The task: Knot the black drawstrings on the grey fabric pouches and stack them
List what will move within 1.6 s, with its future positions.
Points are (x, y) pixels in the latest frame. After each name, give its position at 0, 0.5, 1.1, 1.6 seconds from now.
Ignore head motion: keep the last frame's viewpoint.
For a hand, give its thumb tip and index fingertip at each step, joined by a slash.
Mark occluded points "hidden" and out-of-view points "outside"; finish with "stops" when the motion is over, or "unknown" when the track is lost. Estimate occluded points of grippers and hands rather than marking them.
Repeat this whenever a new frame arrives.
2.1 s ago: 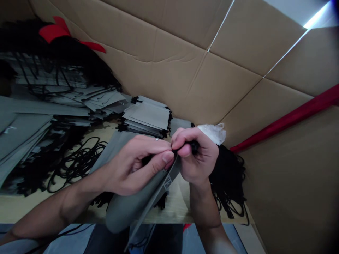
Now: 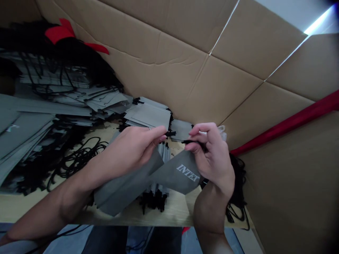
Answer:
grey drawstring pouch: (127, 185) (133, 181) (134, 180) (145, 151)
grey drawstring pouch: (179, 175) (175, 178) (178, 177) (182, 187)
left hand: (161, 138)/(157, 146) (149, 141)/(161, 143) (146, 141)/(158, 141) (112, 86)/(126, 106)
right hand: (186, 141)/(187, 136) (171, 144)/(182, 142) (171, 145)/(180, 132) (164, 152)/(169, 130)

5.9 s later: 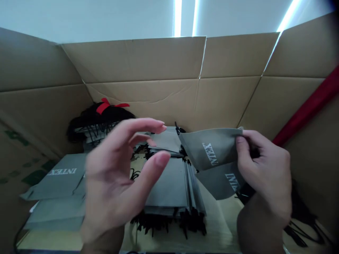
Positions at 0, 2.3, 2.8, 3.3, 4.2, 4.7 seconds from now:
grey drawstring pouch: (211, 148) hidden hidden (175, 170) (183, 172) (183, 176)
grey drawstring pouch: (222, 182) hidden hidden hidden (196, 185) (191, 184)

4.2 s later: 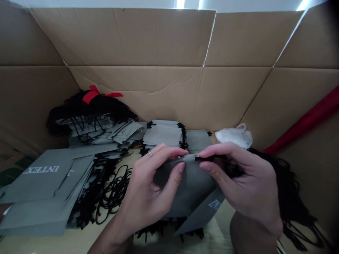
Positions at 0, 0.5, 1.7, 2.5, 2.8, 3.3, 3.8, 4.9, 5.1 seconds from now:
grey drawstring pouch: (185, 189) (185, 196) (177, 200) (180, 212) (178, 214) (173, 229) (177, 240) (184, 200) (184, 200)
grey drawstring pouch: (204, 212) (197, 210) (195, 207) (196, 212) (199, 220) (201, 206) (205, 204) (202, 216) (203, 216)
left hand: (182, 163)/(189, 157) (188, 168)/(196, 157) (180, 167)/(192, 168) (181, 177)/(187, 177) (179, 176)/(186, 180) (180, 174)/(178, 171) (172, 188)/(171, 185) (190, 168)/(189, 156) (188, 168)/(188, 160)
right hand: (199, 161)/(199, 159) (193, 159)/(194, 158) (195, 166)/(194, 167) (193, 172)/(190, 176) (196, 173)/(194, 174) (197, 153)/(191, 155) (203, 152)/(197, 154) (193, 171)/(195, 175) (193, 168)/(195, 169)

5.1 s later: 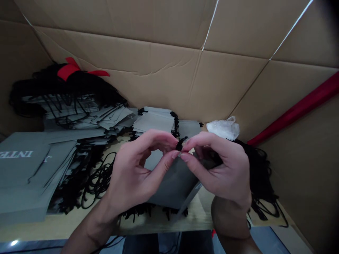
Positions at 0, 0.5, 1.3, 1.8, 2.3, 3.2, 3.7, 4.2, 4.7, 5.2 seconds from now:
grey drawstring pouch: (172, 185) (171, 185) (170, 195) (162, 206) (168, 195) (169, 197) (163, 193) (168, 191) (162, 199) (167, 190)
grey drawstring pouch: (190, 199) (184, 196) (185, 199) (186, 209) (185, 199) (184, 200) (182, 193) (185, 198) (195, 204) (186, 204)
left hand: (178, 154)/(179, 145) (173, 156)/(183, 154) (171, 168)/(173, 172) (172, 170)/(174, 176) (171, 167)/(174, 171) (172, 166)/(174, 170) (174, 158)/(181, 153) (172, 158)/(179, 164) (168, 166)/(171, 175) (172, 158)/(175, 159)
right hand: (183, 154)/(185, 154) (187, 154)/(185, 155) (181, 160)/(178, 167) (181, 168)/(179, 171) (183, 161)/(180, 162) (182, 160)/(181, 166) (184, 148)/(184, 156) (171, 167)/(177, 158) (172, 179)/(177, 158) (172, 158)/(180, 152)

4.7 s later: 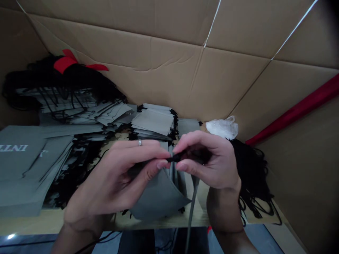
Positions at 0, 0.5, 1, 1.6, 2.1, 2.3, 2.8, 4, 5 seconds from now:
grey drawstring pouch: (159, 196) (165, 187) (164, 189) (162, 216) (156, 179) (157, 174) (147, 184) (145, 180) (149, 187)
grey drawstring pouch: (193, 201) (183, 201) (186, 199) (198, 223) (196, 187) (191, 177) (184, 181) (185, 181) (181, 176)
left hand: (167, 163)/(169, 172) (170, 155)/(173, 157) (169, 154)/(168, 167) (175, 169)/(162, 187) (163, 139)/(168, 137) (161, 136)/(161, 140) (149, 141)/(160, 142) (151, 140)/(161, 144) (167, 143)/(169, 153)
right hand: (170, 176)/(176, 155) (171, 154)/(179, 149) (163, 167)/(170, 149) (174, 171)/(179, 167) (190, 147)/(191, 146) (202, 140)/(192, 151) (194, 145)/(177, 133) (187, 149)/(184, 146) (174, 144)/(172, 144)

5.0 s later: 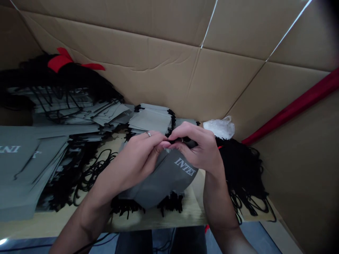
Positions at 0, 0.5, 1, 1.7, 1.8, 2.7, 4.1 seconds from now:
grey drawstring pouch: (146, 187) (157, 192) (151, 212) (149, 211) (151, 213) (155, 130) (163, 180)
grey drawstring pouch: (177, 175) (178, 187) (180, 215) (175, 211) (181, 213) hidden (178, 192)
left hand: (163, 143)/(166, 153) (171, 154)/(165, 170) (171, 161)/(165, 176) (169, 158)/(163, 173) (172, 163)/(161, 179) (133, 109)/(136, 114) (171, 142)/(170, 140)
right hand: (170, 144)/(169, 144) (171, 154)/(174, 150) (176, 169)/(174, 151) (174, 158)/(177, 153) (178, 156)/(178, 154) (181, 148)/(160, 151) (176, 147)/(176, 145)

